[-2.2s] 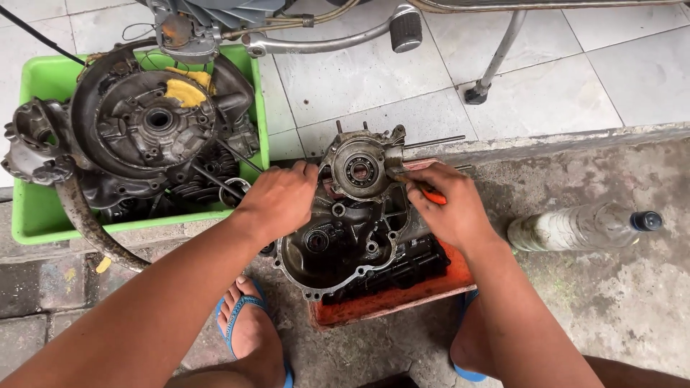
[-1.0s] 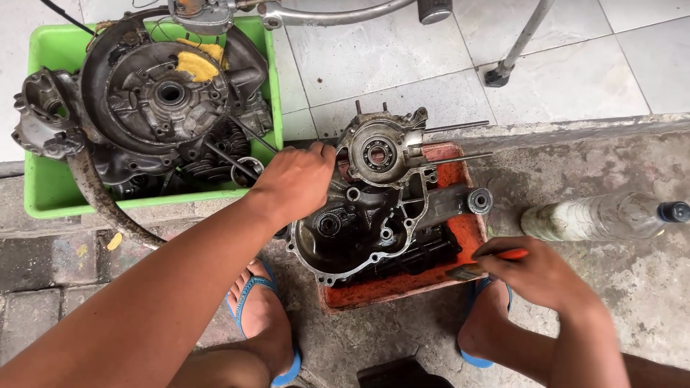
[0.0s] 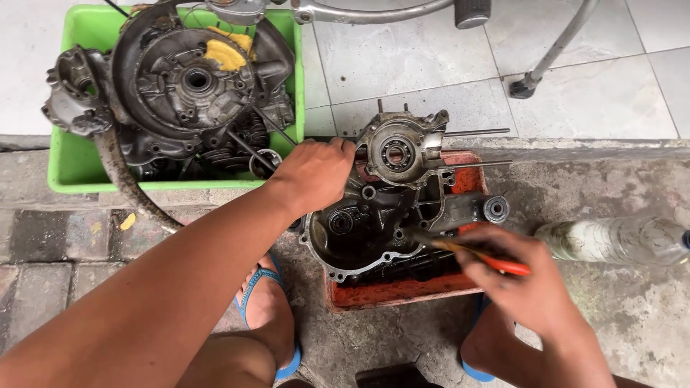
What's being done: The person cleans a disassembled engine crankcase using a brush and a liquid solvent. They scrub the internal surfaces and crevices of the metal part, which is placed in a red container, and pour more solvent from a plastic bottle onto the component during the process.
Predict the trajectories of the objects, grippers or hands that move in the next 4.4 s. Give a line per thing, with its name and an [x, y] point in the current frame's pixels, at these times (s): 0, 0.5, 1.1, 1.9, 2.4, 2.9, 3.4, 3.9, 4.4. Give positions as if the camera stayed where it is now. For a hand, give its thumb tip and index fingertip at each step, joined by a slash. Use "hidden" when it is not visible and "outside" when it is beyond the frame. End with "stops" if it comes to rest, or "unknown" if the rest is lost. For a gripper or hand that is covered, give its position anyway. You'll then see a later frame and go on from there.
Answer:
paintbrush with orange-red handle: [466, 250] [397, 209] [397, 232] [355, 223] [352, 229] [352, 219] [348, 235] [365, 218] [354, 223]
right hand: [456, 258]/[449, 243] [398, 225]/[390, 211] [389, 238]/[385, 227] [350, 240]/[352, 224] [347, 239]/[355, 230] [343, 235]/[349, 228] [343, 248]/[348, 243] [357, 243]/[367, 234] [350, 242]/[354, 234]

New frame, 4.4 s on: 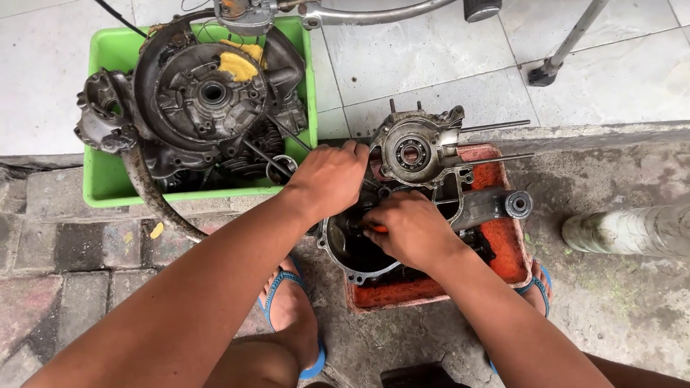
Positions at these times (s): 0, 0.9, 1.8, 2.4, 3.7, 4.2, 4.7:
paintbrush with orange-red handle: [372, 225] [370, 239] [377, 235] [374, 206] [379, 223] [386, 229] [386, 234]
right hand: [368, 244]/[372, 236] [366, 249]/[370, 241] [367, 239]/[365, 230] [368, 235]/[369, 202] [374, 246]/[375, 223] [378, 259]/[382, 226] [393, 245]/[389, 238]

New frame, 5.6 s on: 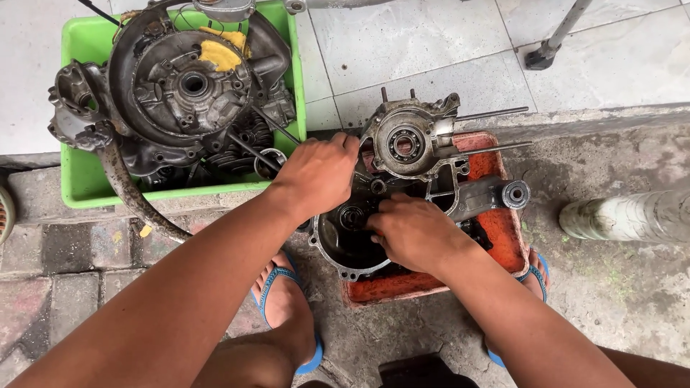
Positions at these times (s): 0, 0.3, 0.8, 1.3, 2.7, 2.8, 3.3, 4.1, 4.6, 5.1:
paintbrush with orange-red handle: [373, 230] [369, 225] [363, 226] [373, 232] [369, 227] [368, 227] [364, 228] [361, 218] [367, 221] [350, 236]
right hand: [371, 235]/[374, 234] [370, 232]/[375, 233] [364, 237]/[364, 233] [365, 244]/[368, 230] [369, 239]/[371, 233] [366, 237]/[364, 230] [367, 239]/[367, 233] [361, 229]/[358, 221] [370, 232]/[367, 224] [357, 246]/[358, 234]

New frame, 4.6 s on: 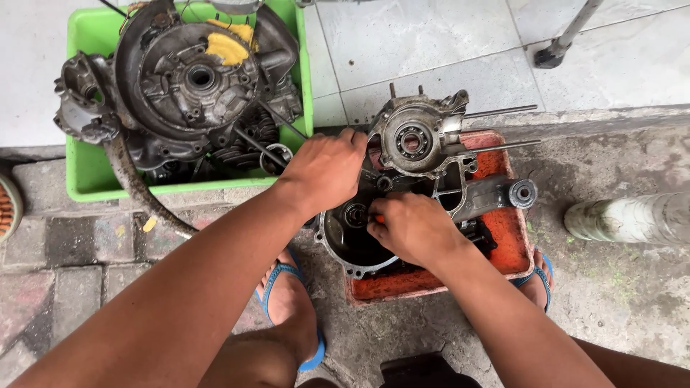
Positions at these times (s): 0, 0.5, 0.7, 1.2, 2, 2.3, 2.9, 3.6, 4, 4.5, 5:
paintbrush with orange-red handle: [375, 218] [357, 232] [367, 221] [374, 234] [379, 233] [378, 219] [372, 219] [375, 218] [402, 221] [399, 226] [403, 229]
right hand: [378, 228]/[374, 221] [365, 242]/[365, 230] [360, 236]/[363, 226] [364, 234]/[363, 225] [372, 228]/[371, 223] [374, 227]/[373, 212] [365, 228]/[366, 208] [370, 249]/[374, 218] [386, 249]/[398, 222] [388, 253]/[396, 224] [395, 240]/[407, 232]

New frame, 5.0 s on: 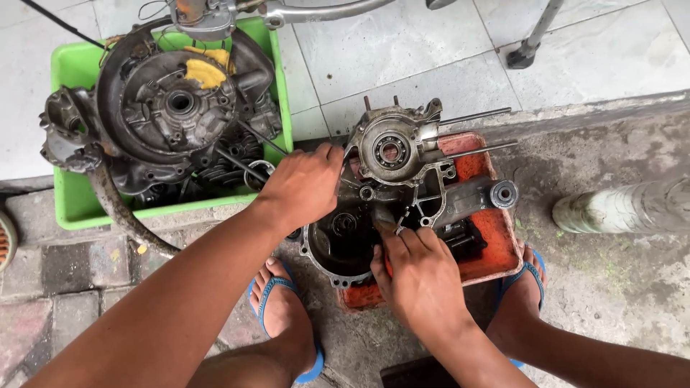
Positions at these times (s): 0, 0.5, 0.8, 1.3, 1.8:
paintbrush with orange-red handle: [385, 234] [392, 233] [369, 255] [356, 244] [366, 236]
right hand: [378, 246]/[389, 237] [387, 246]/[385, 224] [369, 270]/[366, 242] [344, 254]/[356, 238] [354, 261]/[362, 243]

